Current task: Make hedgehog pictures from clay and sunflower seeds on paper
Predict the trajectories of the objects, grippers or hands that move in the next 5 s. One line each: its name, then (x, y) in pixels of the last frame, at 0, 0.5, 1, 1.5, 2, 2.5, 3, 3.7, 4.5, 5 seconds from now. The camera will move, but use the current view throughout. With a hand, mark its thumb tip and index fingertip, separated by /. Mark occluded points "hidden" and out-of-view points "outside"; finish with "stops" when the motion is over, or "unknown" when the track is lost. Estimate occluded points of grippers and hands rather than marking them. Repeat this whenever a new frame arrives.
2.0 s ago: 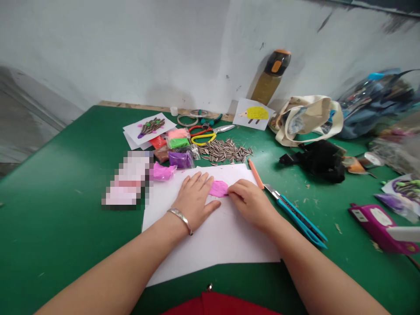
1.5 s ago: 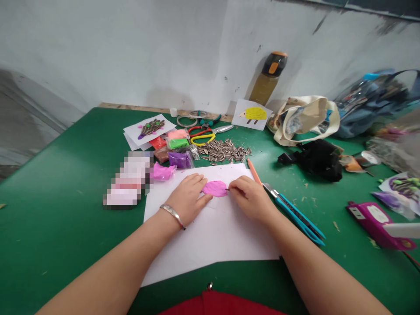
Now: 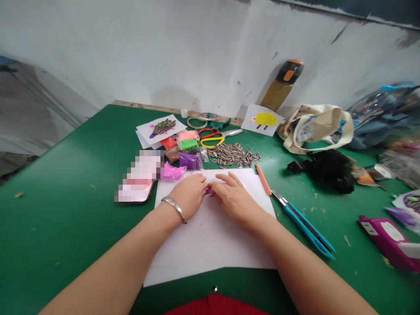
left hand: (206, 188)/(207, 192) (209, 191)/(211, 192) (211, 193)/(212, 195) (211, 195)/(213, 194) (212, 195)/(212, 194) (213, 195)/(211, 194) (212, 195)/(212, 195) (211, 196)/(212, 194) (213, 195)/(216, 190) (213, 196)/(215, 189)
right hand: (219, 196)/(212, 198) (229, 189)/(221, 190) (230, 188)/(223, 190) (227, 195)/(219, 197) (225, 200)/(217, 204) (224, 202)/(217, 206) (223, 200)/(217, 203) (233, 184)/(225, 184) (232, 185)/(225, 189) (237, 189)/(230, 192)

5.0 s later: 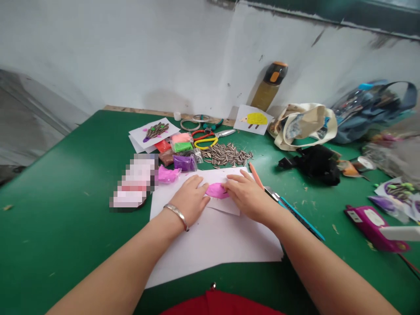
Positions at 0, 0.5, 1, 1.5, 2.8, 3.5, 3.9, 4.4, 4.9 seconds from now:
sunflower seed: hidden hidden hidden hidden (230, 194) (233, 200) (226, 205) (223, 205) (231, 193)
right hand: (230, 188)/(224, 191) (232, 195)/(223, 193) (236, 196)/(226, 195) (232, 194)/(223, 192) (236, 194)/(229, 196) (239, 198)/(230, 200) (234, 203)/(225, 205) (232, 204)/(223, 205) (235, 192)/(227, 192)

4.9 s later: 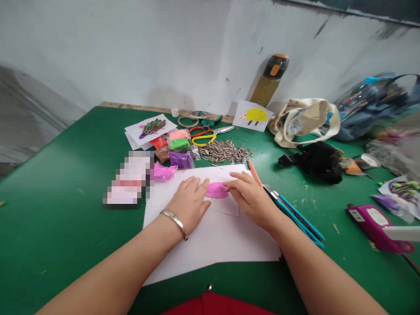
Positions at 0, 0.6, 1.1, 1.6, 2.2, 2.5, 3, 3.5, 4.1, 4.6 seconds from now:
left hand: (208, 200)/(208, 181) (209, 202)/(209, 185) (211, 201)/(210, 182) (211, 202)/(210, 182) (208, 211)/(209, 191) (208, 211)/(212, 188) (208, 212)/(214, 189) (208, 216)/(215, 193) (206, 209)/(207, 190) (207, 208)/(210, 185)
right hand: (232, 190)/(224, 190) (226, 191)/(217, 187) (227, 187)/(218, 184) (236, 183)/(228, 181) (235, 184)/(227, 185) stops

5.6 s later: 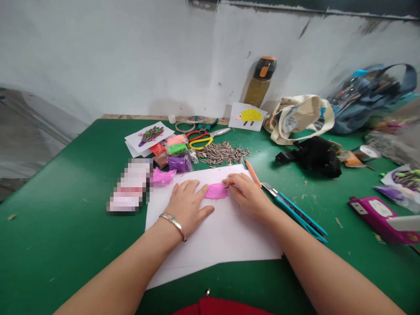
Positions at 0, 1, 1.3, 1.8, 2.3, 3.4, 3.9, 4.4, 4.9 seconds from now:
sunflower seed: (226, 186) (227, 175) (225, 181) hidden hidden hidden hidden hidden hidden
right hand: (230, 185)/(224, 187) (233, 174)/(228, 178) (229, 184)/(224, 187) (224, 185)/(228, 184) (224, 188)/(229, 184) (211, 187)/(225, 184) (213, 196)/(225, 186) (213, 195)/(225, 186) (216, 194)/(226, 186)

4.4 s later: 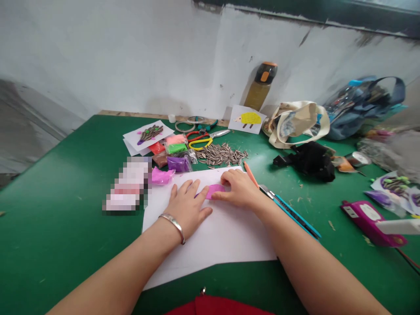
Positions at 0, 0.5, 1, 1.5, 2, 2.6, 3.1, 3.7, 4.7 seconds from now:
right hand: (212, 196)/(224, 188) (215, 195)/(225, 187) (220, 198)/(225, 188) (220, 197)/(226, 188) (218, 183)/(226, 183) (213, 180)/(224, 184) (215, 179)/(225, 184) (213, 185)/(224, 185) (224, 178)/(227, 182)

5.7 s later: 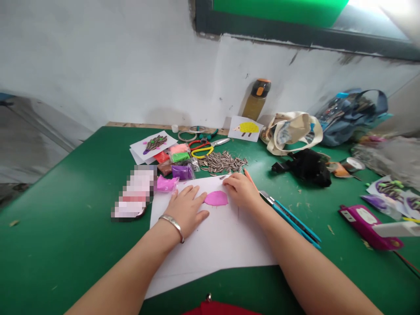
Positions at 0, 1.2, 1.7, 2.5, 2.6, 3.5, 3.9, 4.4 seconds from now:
small plastic bag of black clay: (194, 165) (194, 165) (190, 169) (189, 170) (189, 171) (196, 186) stops
left hand: (204, 211)/(207, 195) (207, 208)/(204, 205) (204, 200)/(200, 205) (202, 198)/(200, 204) (202, 198)/(201, 204) (200, 188)/(200, 180) stops
right hand: (229, 184)/(222, 186) (199, 170)/(197, 175) (190, 164)/(193, 162) (186, 165)/(188, 165) (186, 165)/(188, 165) (212, 184)/(211, 183) (217, 185)/(217, 190) (216, 186)/(208, 184)

